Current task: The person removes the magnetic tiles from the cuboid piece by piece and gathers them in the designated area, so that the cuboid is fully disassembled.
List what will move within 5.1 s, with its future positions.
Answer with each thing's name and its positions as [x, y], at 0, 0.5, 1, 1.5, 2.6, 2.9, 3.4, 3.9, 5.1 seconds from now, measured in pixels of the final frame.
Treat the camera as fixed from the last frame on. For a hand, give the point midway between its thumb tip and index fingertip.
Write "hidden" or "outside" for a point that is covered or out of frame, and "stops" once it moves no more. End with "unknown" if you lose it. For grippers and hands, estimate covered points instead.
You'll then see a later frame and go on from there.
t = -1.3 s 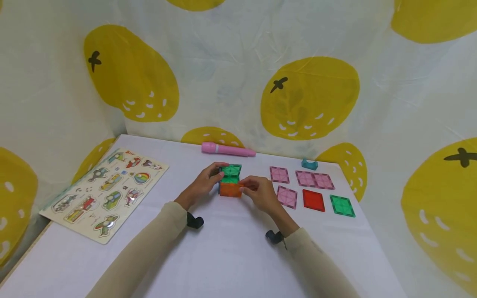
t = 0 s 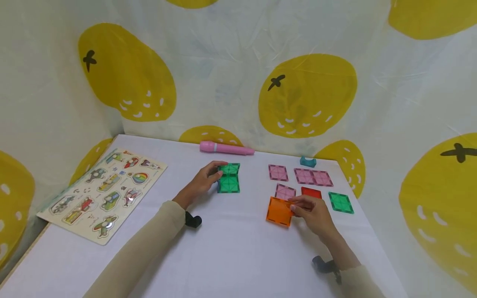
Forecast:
orange square magnetic tile: [279, 212] [288, 223] [280, 224] stops
green square magnetic tile: [230, 169] [230, 169] [230, 169] [233, 170] [235, 168] [235, 167] [241, 162] [265, 170] [316, 216]
right hand: [296, 204] [302, 213] [299, 205] [265, 186] [249, 164] [250, 165] [257, 163] [283, 170] [331, 207]

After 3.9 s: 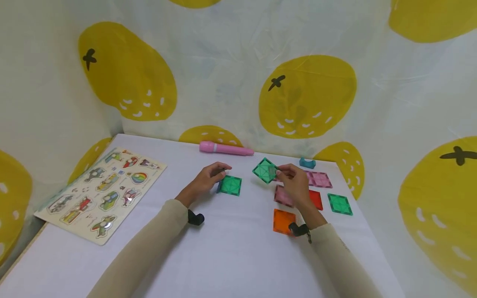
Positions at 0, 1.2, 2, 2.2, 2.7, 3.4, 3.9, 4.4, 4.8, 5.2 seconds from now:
green square magnetic tile: [265, 171] [316, 217] [317, 226] stops
green square magnetic tile: [230, 185] [230, 185] [230, 185] [230, 185] [230, 185] [230, 185] [232, 185] [232, 186] [240, 186] [258, 192]
light blue square magnetic tile: [219, 185] [220, 183] [220, 183] [220, 183] [220, 183] [215, 177] [211, 184] [211, 184] [212, 185] [222, 194]
left hand: [232, 171] [231, 169] [231, 169] [231, 170] [230, 169] [222, 174] [213, 184] [215, 186] [216, 188] [226, 197]
right hand: [283, 170] [331, 209] [330, 218] [329, 212] [297, 193] [250, 185] [238, 186] [235, 188] [244, 188] [262, 194]

